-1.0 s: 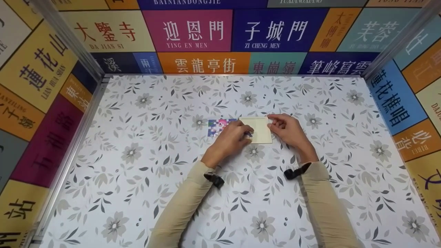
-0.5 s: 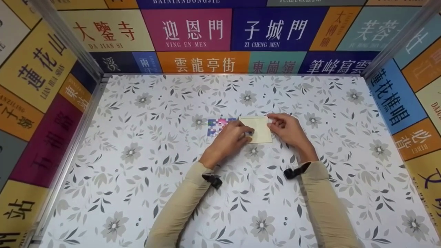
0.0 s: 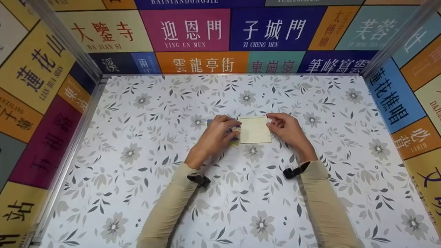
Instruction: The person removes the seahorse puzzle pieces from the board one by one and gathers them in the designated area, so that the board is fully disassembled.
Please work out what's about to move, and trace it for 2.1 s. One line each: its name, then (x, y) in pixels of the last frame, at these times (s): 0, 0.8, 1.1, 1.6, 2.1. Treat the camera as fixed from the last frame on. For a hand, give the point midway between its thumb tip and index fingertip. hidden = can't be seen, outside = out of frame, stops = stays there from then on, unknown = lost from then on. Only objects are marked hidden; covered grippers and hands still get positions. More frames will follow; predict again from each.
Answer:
small jigsaw puzzle piece: (235, 130) (214, 133) (211, 136) (209, 141) (207, 142)
left hand: (245, 125) (222, 129) (220, 134) (218, 140) (216, 143)

